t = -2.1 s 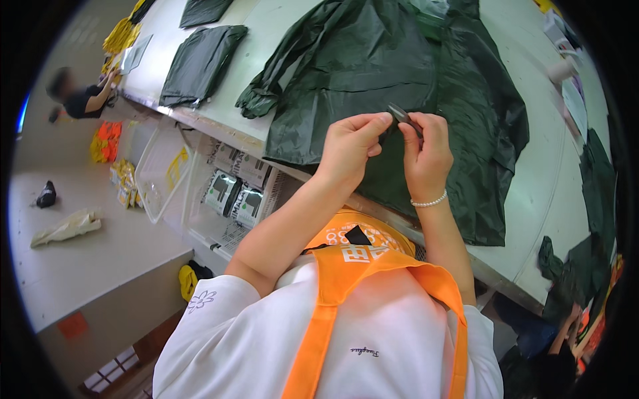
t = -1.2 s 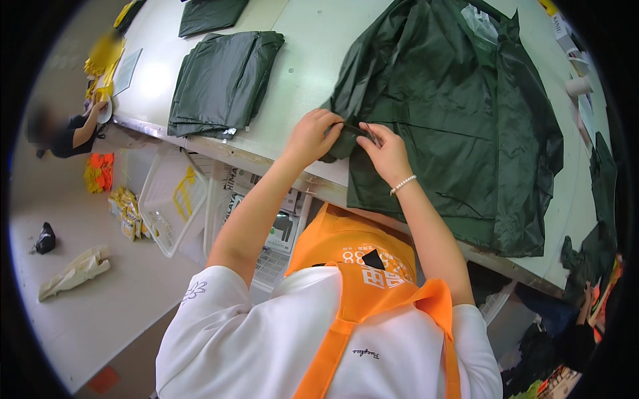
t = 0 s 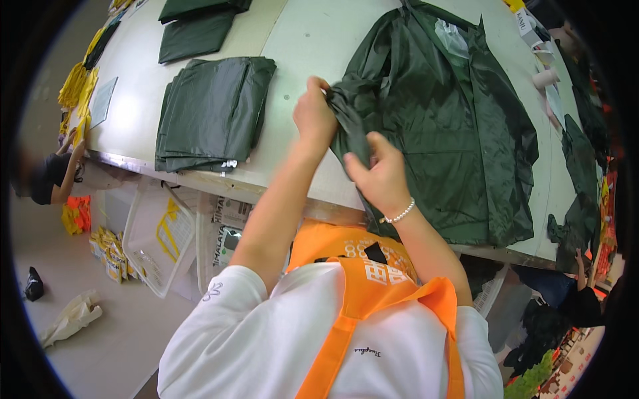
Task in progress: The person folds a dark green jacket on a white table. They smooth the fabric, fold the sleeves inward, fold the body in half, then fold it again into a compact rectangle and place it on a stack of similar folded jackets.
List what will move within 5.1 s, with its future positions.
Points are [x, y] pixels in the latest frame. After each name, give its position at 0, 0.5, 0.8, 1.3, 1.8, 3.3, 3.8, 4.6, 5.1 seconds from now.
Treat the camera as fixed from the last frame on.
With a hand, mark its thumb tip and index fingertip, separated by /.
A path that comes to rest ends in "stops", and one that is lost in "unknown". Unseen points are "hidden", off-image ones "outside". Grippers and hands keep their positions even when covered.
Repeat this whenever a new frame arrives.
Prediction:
dark green rain jacket: [444, 130] [452, 136] [452, 138] [455, 143] [459, 149] [506, 182] [523, 187] [531, 191] [533, 192]
small thread snips: [432, 168] [455, 181] [469, 190] [444, 210] [416, 191] hidden [538, 219] [547, 218] [549, 218]
left hand: [328, 99]/[323, 88] [358, 124]/[349, 116] [349, 146]/[338, 151] [366, 163]/[363, 152] [381, 179]/[372, 173] [520, 222]/[517, 219] [530, 211]/[526, 209] [541, 208]/[538, 204] [543, 207]/[539, 204]
right hand: [350, 157]/[363, 154] [408, 177]/[430, 176] [451, 169]/[465, 183] [426, 193]/[441, 203] [413, 201]/[425, 189] [522, 227]/[520, 223] [537, 213]/[536, 212] [545, 219]/[550, 215] [546, 218]/[550, 214]

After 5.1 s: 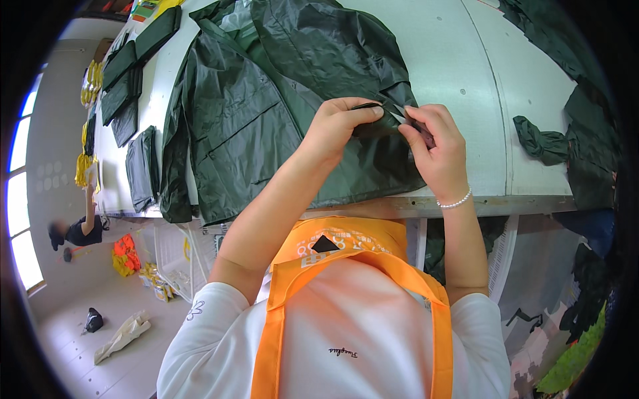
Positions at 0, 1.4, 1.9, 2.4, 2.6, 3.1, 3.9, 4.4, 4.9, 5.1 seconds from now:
dark green rain jacket: [292, 110] [284, 115] [255, 112] [270, 112] [271, 110] [274, 108] [272, 111] [271, 110] [262, 110] [258, 110]
small thread snips: [409, 122] [416, 144] [441, 132] [464, 122] [453, 132] [416, 117] [404, 107] [430, 94] [453, 83] [461, 79]
left hand: [378, 110]/[384, 108] [243, 213]/[243, 208] [326, 184]/[296, 158] [347, 175]/[322, 139] [395, 138]/[381, 102] [376, 133]/[381, 119] [376, 99]/[375, 98] [376, 99]/[376, 97] [376, 89]/[376, 88] [409, 124]/[394, 102]
right hand: [402, 126]/[409, 113] [404, 144]/[400, 147] [339, 117]/[344, 124] [447, 129]/[451, 119] [437, 142]/[436, 138] [402, 119]/[404, 105] [403, 114]/[409, 105] [394, 117]/[400, 108] [427, 110]/[441, 110] [436, 82]/[445, 91]

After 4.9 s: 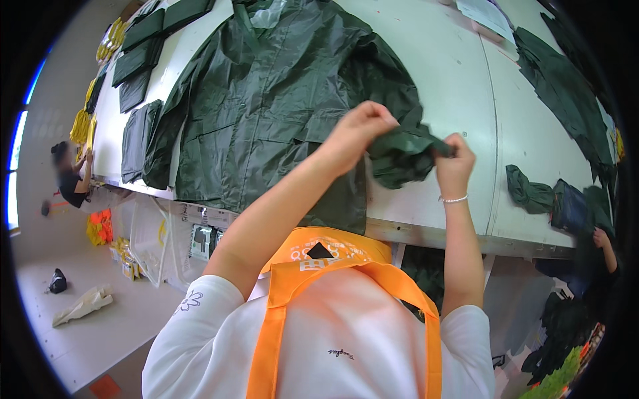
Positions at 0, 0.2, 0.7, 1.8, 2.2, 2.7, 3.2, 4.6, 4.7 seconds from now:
dark green rain jacket: [280, 112] [275, 111] [274, 112] [294, 111] [297, 111] [279, 116] [255, 133] [233, 134] [247, 134]
small thread snips: [461, 127] [469, 125] [482, 128] [462, 184] [440, 176] [495, 159] [517, 152] stops
left hand: [393, 119]/[392, 118] [414, 157]/[404, 134] [414, 161]/[409, 151] [401, 158]/[402, 156] [410, 166]/[413, 165] [295, 197]/[286, 188] [219, 188]/[231, 194] [211, 207]/[218, 198] [224, 214]/[229, 203]
right hand: [431, 147]/[444, 149] [446, 123]/[452, 132] [457, 124]/[462, 131] [456, 192]/[461, 178] [439, 183]/[444, 170] [505, 130]/[508, 130] [356, 106]/[356, 95] [306, 204]/[306, 201] [305, 201]/[304, 200]

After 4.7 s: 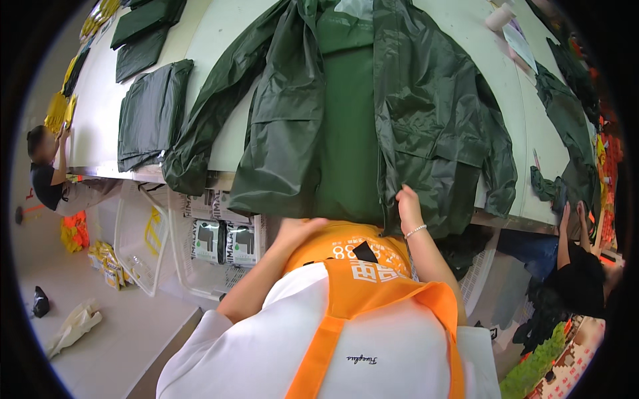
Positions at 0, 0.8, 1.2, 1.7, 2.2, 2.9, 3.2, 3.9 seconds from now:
dark green rain jacket: [349, 115] [365, 130] [381, 142] [377, 144] [374, 142] [371, 142] [366, 137] [357, 128]
left hand: [308, 207]/[307, 194] [358, 193]/[363, 190] [383, 193]/[380, 197] [385, 193]/[378, 200] [359, 189]/[361, 197] [367, 208]/[357, 213] [352, 230]/[340, 239] [338, 261]/[327, 264]
right hand: [396, 193]/[392, 191] [401, 181]/[399, 197] [408, 203]/[417, 198] [389, 214]/[387, 222] [381, 215]/[377, 215] [373, 207]/[372, 208] [369, 204]/[369, 199] [365, 35]/[372, 32]

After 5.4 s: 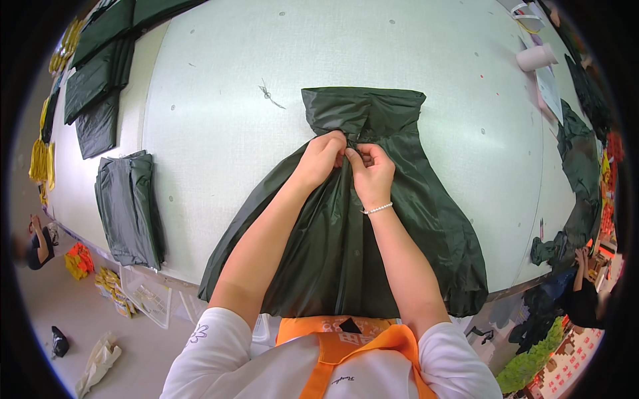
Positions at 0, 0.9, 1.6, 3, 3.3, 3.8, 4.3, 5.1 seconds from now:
dark green rain jacket: [354, 214] [355, 211] [359, 214] [357, 209] [367, 210] [392, 230] [382, 208] [375, 210]
small thread snips: [542, 228] [542, 228] [542, 228] [542, 228] [542, 228] [542, 228] [521, 168] [407, 146]
left hand: [340, 139]/[342, 152] [347, 132]/[345, 150] [368, 157]/[351, 150] [360, 153]/[342, 148] [378, 146]/[370, 135] [365, 140]/[363, 141] [380, 137]/[377, 134] [387, 141]/[385, 138]
right hand: [347, 151]/[353, 150] [372, 140]/[376, 135] [374, 150]/[373, 149] [376, 134]/[376, 132] [392, 129]/[390, 130] [536, 211]/[543, 203] [517, 179]/[515, 169] [416, 148]/[416, 145]

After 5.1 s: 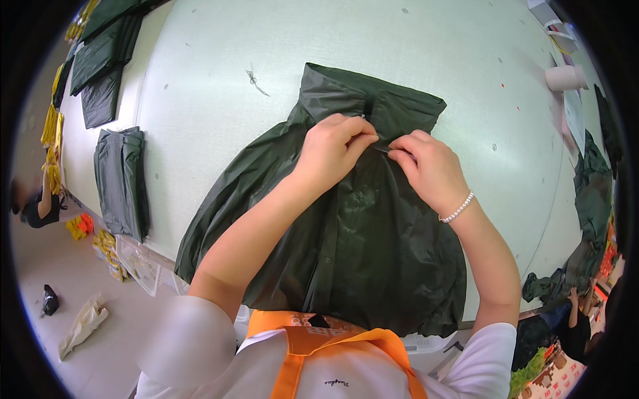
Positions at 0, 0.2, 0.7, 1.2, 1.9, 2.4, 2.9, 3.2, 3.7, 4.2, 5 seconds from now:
dark green rain jacket: [344, 214] [344, 214] [331, 232] [326, 244] [326, 244] [323, 218] [329, 209] [328, 207] [323, 216] [324, 225] [322, 264]
small thread snips: [384, 150] [484, 154] [533, 242] stops
left hand: [364, 140]/[363, 137] [292, 263]/[283, 263] [302, 251]/[279, 250] [312, 246]/[300, 254] [294, 273]/[278, 250] [254, 219]/[237, 186] [308, 175]/[290, 164] [325, 219]/[301, 219] [320, 218]/[310, 229] [276, 289]/[273, 291] [301, 307]/[303, 306]
right hand: [399, 153]/[402, 150] [488, 168]/[490, 160] [451, 222]/[454, 213] [322, 255]/[328, 252] [317, 259]/[326, 258] [419, 232]/[443, 215] [396, 186]/[411, 177] [333, 240]/[337, 238] [316, 232]/[324, 228] [323, 210]/[334, 204] [337, 317]/[336, 309]

